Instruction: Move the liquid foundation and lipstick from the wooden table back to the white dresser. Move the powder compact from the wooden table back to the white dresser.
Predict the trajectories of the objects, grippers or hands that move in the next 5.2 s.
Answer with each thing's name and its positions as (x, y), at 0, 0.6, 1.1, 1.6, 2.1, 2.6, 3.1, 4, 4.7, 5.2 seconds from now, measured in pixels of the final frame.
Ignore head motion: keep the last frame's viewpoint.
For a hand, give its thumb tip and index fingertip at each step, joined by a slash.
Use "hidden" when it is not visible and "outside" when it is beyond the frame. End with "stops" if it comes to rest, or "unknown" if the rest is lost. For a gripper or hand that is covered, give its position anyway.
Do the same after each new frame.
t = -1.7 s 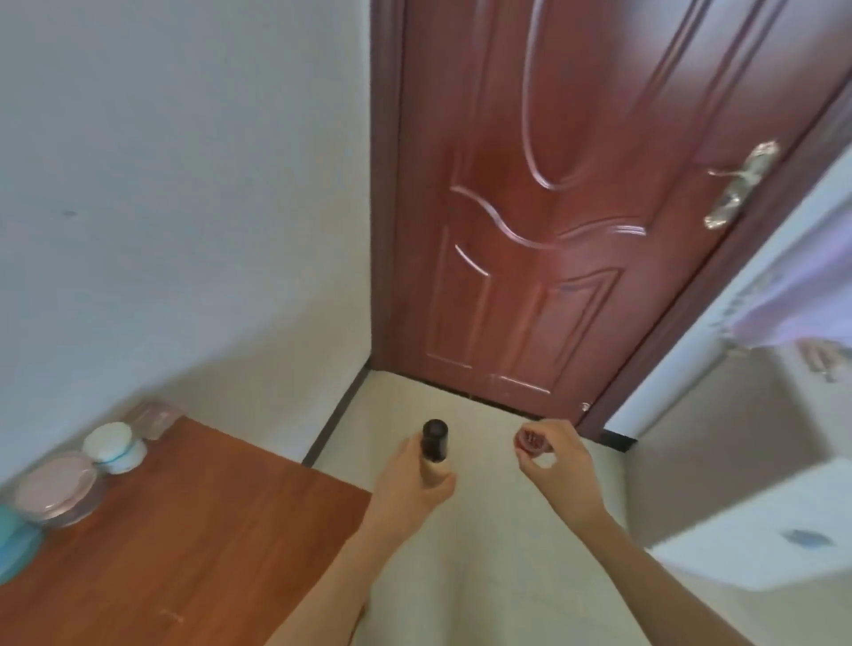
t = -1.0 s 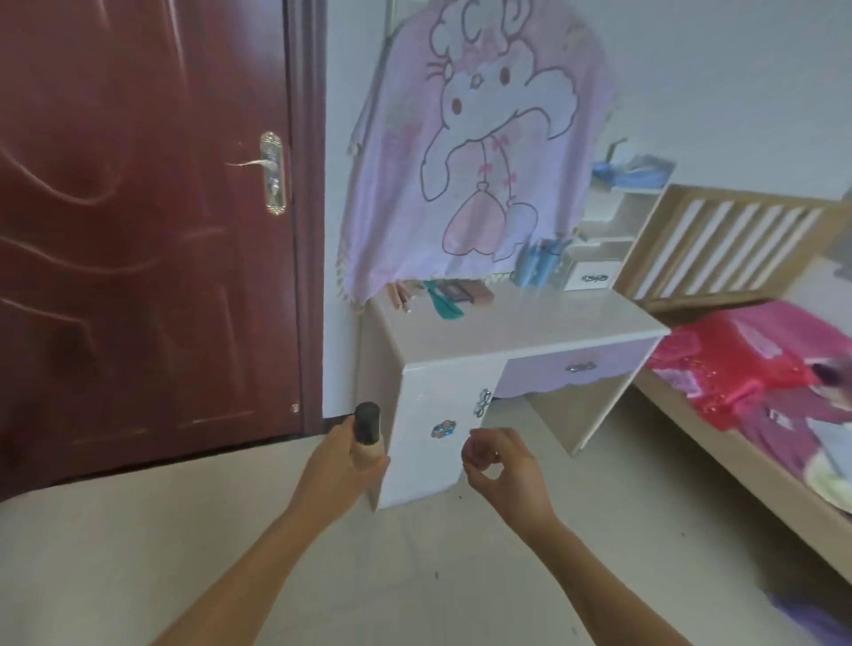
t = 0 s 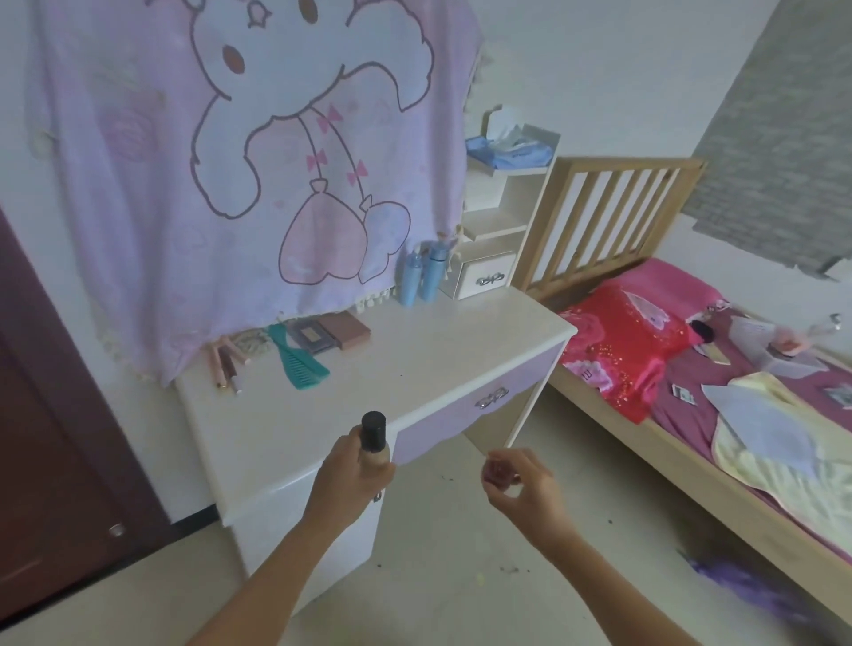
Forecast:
beige foundation bottle with black cap: (374, 441) (388, 350) (351, 350) (336, 339) (333, 345) (330, 338) (330, 338) hidden hidden hidden
small round red lipstick pot: (499, 473) (475, 364) (416, 356) (370, 347) (355, 353) (354, 349) (354, 349) hidden hidden hidden
left hand: (386, 462)/(375, 457) (411, 352)/(392, 354) (368, 355)/(361, 352) (346, 347)/(342, 337) (342, 351)/(315, 340) (348, 365)/(322, 365) (403, 398)/(379, 428) unknown
right hand: (489, 488)/(485, 459) (468, 372)/(461, 351) (413, 360)/(401, 345) (366, 349)/(360, 339) (354, 356)/(348, 350) (377, 348)/(361, 336) (415, 398)/(397, 392) outside unknown

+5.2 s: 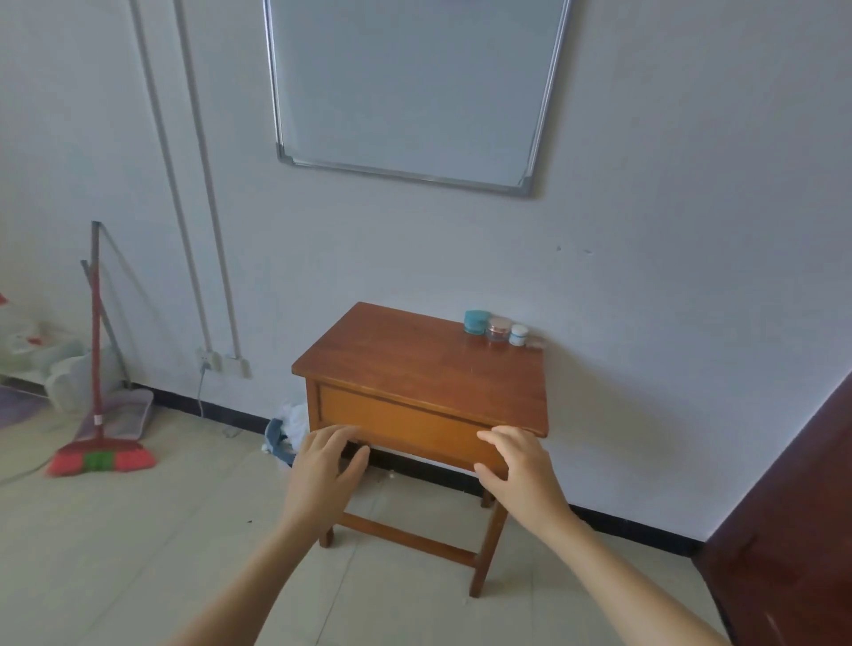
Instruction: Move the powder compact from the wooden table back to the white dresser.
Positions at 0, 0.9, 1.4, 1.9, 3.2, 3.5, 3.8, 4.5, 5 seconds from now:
teal-lidded jar: (477, 322) (477, 322) (477, 322) (477, 319) (449, 322) (499, 341) (521, 390) (465, 614) outside
round pink powder jar: (499, 329) (499, 329) (499, 329) (496, 328) (505, 330) (556, 366) (562, 447) outside outside
left hand: (361, 443)/(360, 424) (448, 333)/(444, 329) (440, 337)/(435, 333) (475, 319)/(469, 307) (459, 327)/(450, 306) (503, 346)/(506, 324) (513, 393)/(532, 372) (413, 595)/(491, 607) outside
right hand: (474, 459)/(475, 427) (516, 348)/(518, 337) (500, 348)/(501, 341) (488, 325)/(494, 319) (499, 336)/(498, 309) (539, 363)/(550, 346) (540, 435)/(559, 414) outside unknown

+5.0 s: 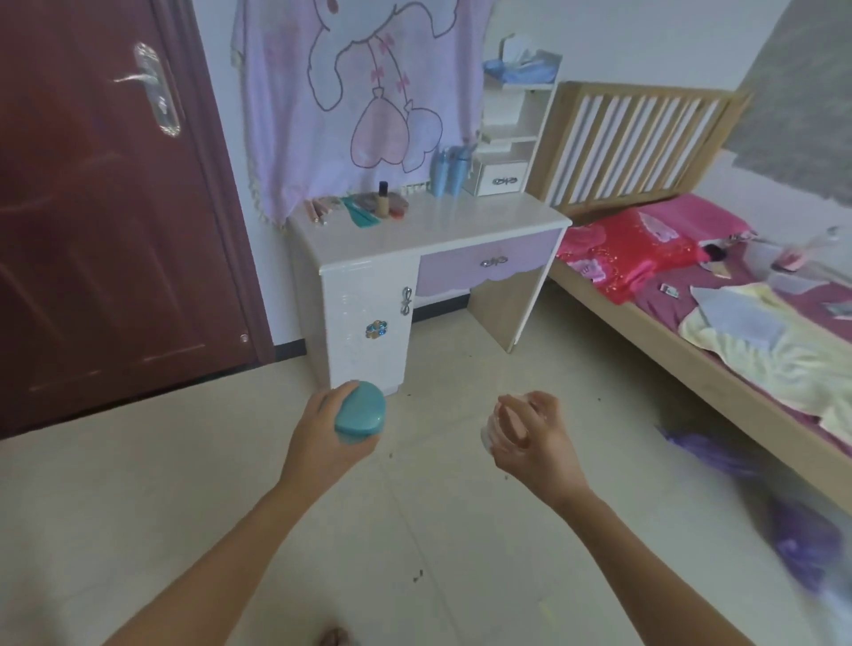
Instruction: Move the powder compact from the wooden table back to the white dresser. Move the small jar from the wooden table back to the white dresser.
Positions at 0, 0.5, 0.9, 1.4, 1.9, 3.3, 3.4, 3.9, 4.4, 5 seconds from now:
teal-lidded jar: (358, 412) (412, 301) (394, 283) (422, 230) (433, 219) (410, 196) (410, 196) (406, 194) stops
round pink powder jar: (505, 429) (523, 327) (495, 306) (499, 236) (495, 228) (426, 199) (425, 201) (425, 196) stops
left hand: (376, 437)/(356, 385) (431, 315)/(416, 277) (407, 293)/(394, 262) (437, 234)/(420, 212) (447, 220)/(427, 202) (419, 205)/(407, 192) (420, 209)/(407, 192) (421, 207)/(406, 188) (426, 193)/(411, 191) (452, 243)/(437, 251)
right hand: (492, 433)/(496, 402) (509, 345)/(513, 306) (486, 319)/(486, 288) (494, 243)/(490, 223) (489, 232)/(486, 218) (430, 203)/(419, 188) (432, 203)/(418, 188) (435, 209)/(422, 185) (445, 211)/(432, 188) (459, 253)/(436, 237)

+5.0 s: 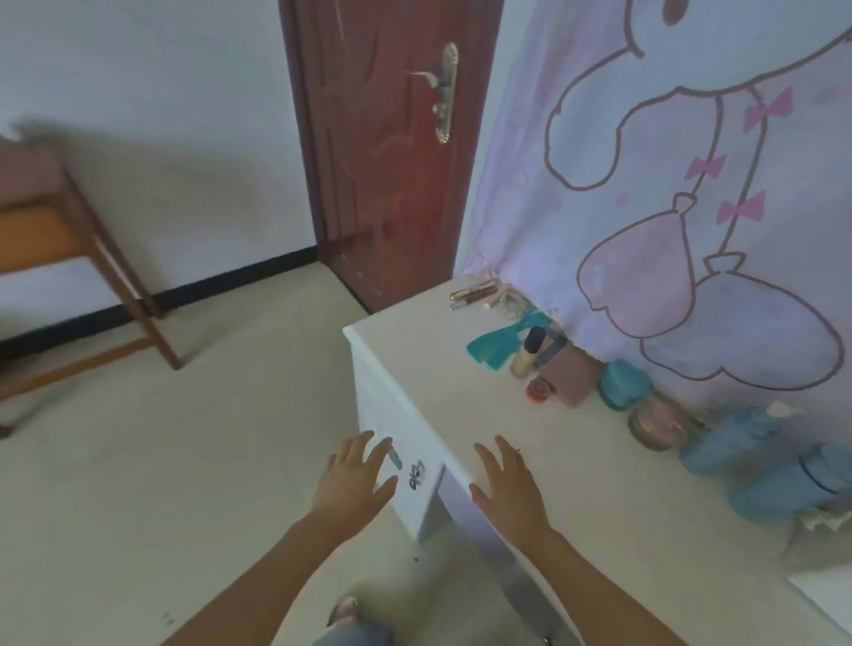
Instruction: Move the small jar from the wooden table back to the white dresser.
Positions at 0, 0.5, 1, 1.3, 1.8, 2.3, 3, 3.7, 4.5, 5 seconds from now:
small white jar with blue stripe: hidden (7, 129) (7, 129) (7, 129) (7, 129) (7, 129) (7, 129) (7, 129) (5, 130) outside
small clear square compact: hidden hidden hidden hidden hidden (24, 124) (24, 124) (24, 124) (37, 135) (42, 148)
left hand: (393, 488)/(385, 465) outside outside outside outside outside outside outside (6, 128)/outside outside
right hand: (468, 532)/(474, 466) (149, 450)/(148, 400) outside outside outside outside outside (17, 132)/(24, 126) (22, 142)/(34, 131) (30, 153)/(42, 141)

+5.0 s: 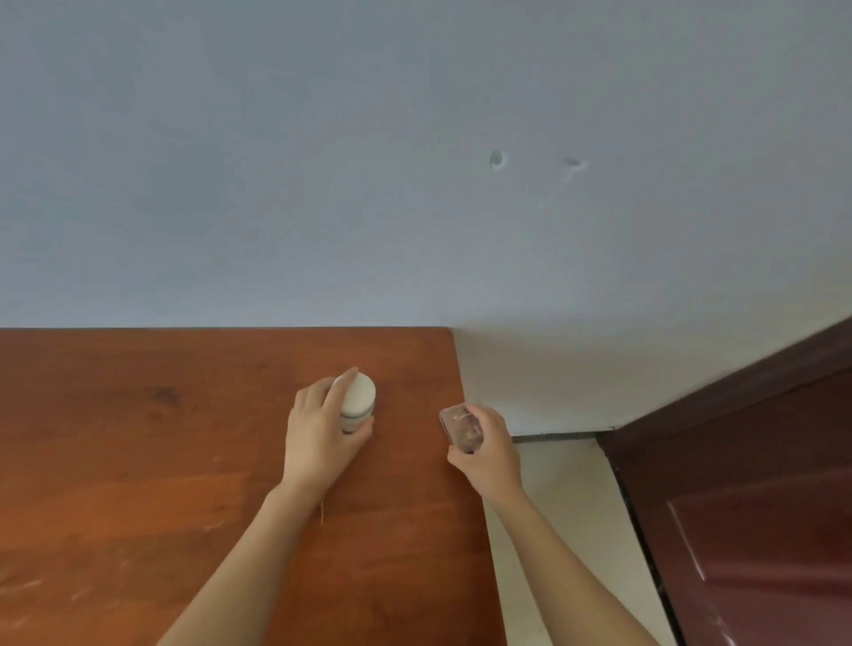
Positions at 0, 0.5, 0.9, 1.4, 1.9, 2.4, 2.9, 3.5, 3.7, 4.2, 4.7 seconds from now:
small white jar with blue stripe: (354, 400) (414, 518) outside hidden hidden hidden hidden hidden hidden hidden hidden
small clear square compact: (462, 428) (592, 608) outside hidden hidden hidden hidden hidden hidden hidden hidden
left hand: (369, 423)/(354, 373) (429, 546)/(424, 483) outside unknown
right hand: (447, 450)/(463, 405) (570, 634)/(599, 574) outside unknown

